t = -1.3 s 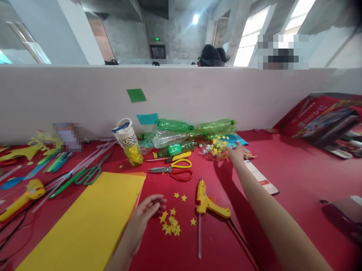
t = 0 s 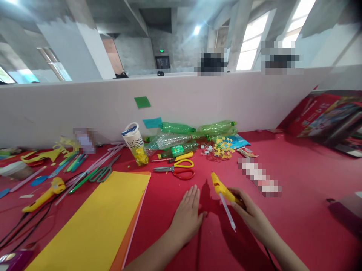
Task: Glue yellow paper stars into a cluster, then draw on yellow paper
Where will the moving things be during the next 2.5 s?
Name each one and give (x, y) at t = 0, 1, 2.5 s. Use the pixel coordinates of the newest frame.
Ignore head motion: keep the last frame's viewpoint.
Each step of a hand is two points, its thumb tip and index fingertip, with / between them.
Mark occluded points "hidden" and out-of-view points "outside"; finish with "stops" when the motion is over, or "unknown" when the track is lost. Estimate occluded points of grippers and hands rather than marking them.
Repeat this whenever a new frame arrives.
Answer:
yellow hot glue gun: (225, 192) (245, 187) (237, 189)
pile of loose yellow paper stars: hidden (216, 185) (215, 176)
yellow paper sheet: (97, 218) (97, 218) (87, 232)
left hand: (204, 211)/(199, 189) (225, 224)/(226, 197) (123, 235)/(115, 219)
right hand: (231, 201)/(227, 191) (258, 198)/(251, 188) (254, 180)/(258, 166)

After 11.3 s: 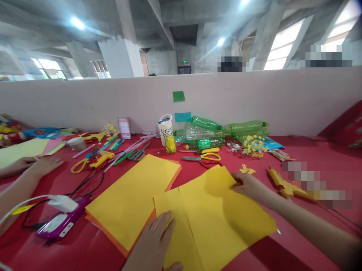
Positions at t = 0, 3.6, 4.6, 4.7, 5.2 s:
yellow paper sheet: (173, 226) (185, 201) (177, 206) (176, 205) (183, 213)
yellow paper sheet: (223, 216) (229, 221) (222, 219) (221, 218) (230, 222)
stack of colored paper: (135, 198) (219, 213) (212, 216) (211, 215) (219, 221)
left hand: (176, 263)/(177, 220) (194, 204)/(199, 197) (179, 189)/(176, 182) (179, 196)/(177, 180) (186, 220)/(189, 195)
right hand: (232, 190)/(228, 186) (247, 180)/(241, 173) (233, 176)/(229, 170) (231, 175)/(230, 170) (235, 174)/(234, 171)

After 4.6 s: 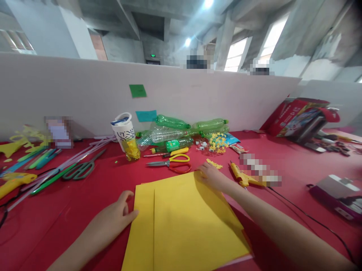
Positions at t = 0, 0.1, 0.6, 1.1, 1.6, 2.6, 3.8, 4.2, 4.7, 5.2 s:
yellow paper sheet: (141, 226) (141, 225) (149, 232) (152, 203) stops
yellow paper sheet: (193, 221) (193, 220) (200, 222) (203, 226) stops
stack of colored paper: (182, 225) (182, 223) (189, 226) (188, 223) stops
pink pencil: (154, 155) (154, 155) (154, 155) (154, 155) (154, 155) hidden (192, 222) (202, 213) (198, 172) (189, 190)
left hand: (138, 209)/(136, 199) (139, 218)/(138, 196) (147, 249)/(152, 214) (132, 247)/(133, 218) (151, 225)/(155, 201) (165, 231)/(169, 208) (184, 232)/(181, 211) (190, 238)/(182, 207) (192, 242)/(182, 209) (192, 237)/(180, 208)
right hand: (201, 177)/(197, 171) (199, 176)/(197, 170) (202, 174)/(202, 171) (229, 189)/(222, 181) (213, 172)/(210, 170) unknown

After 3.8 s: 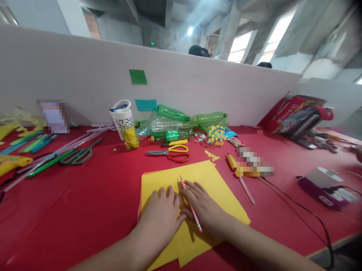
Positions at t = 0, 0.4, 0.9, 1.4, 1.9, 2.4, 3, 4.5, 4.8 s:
pink pencil: (191, 204) (199, 195) (196, 159) (186, 173) (190, 172) (187, 170) stops
left hand: (183, 214)/(179, 196) (188, 219)/(180, 193) (189, 223)/(181, 194) (189, 219)/(178, 194) (189, 214)/(178, 194) (186, 208)/(177, 193) (185, 210)/(179, 195) stops
right hand: (184, 209)/(179, 192) (190, 193)/(186, 190) (200, 154)/(189, 159) (176, 179)/(176, 178) (178, 181)/(177, 178) (177, 180)/(179, 181) (177, 182)/(179, 182) (177, 177)/(180, 179) (179, 179)/(182, 180)

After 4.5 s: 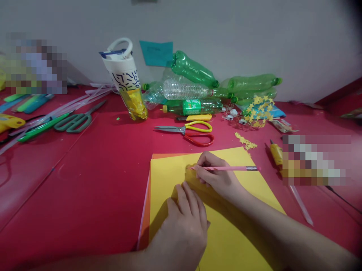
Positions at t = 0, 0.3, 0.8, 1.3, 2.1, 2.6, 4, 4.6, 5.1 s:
pink pencil: (225, 169) (227, 170) (228, 171) (227, 171) (221, 174) (228, 174) (226, 177) (232, 177) (233, 182)
right hand: (197, 168)/(200, 171) (200, 171)/(204, 174) (200, 174)/(206, 176) (199, 174)/(203, 176) (193, 172)/(196, 175) (198, 171)/(202, 175) (194, 174)/(199, 177) (204, 173)/(203, 170) (201, 182)/(205, 183)

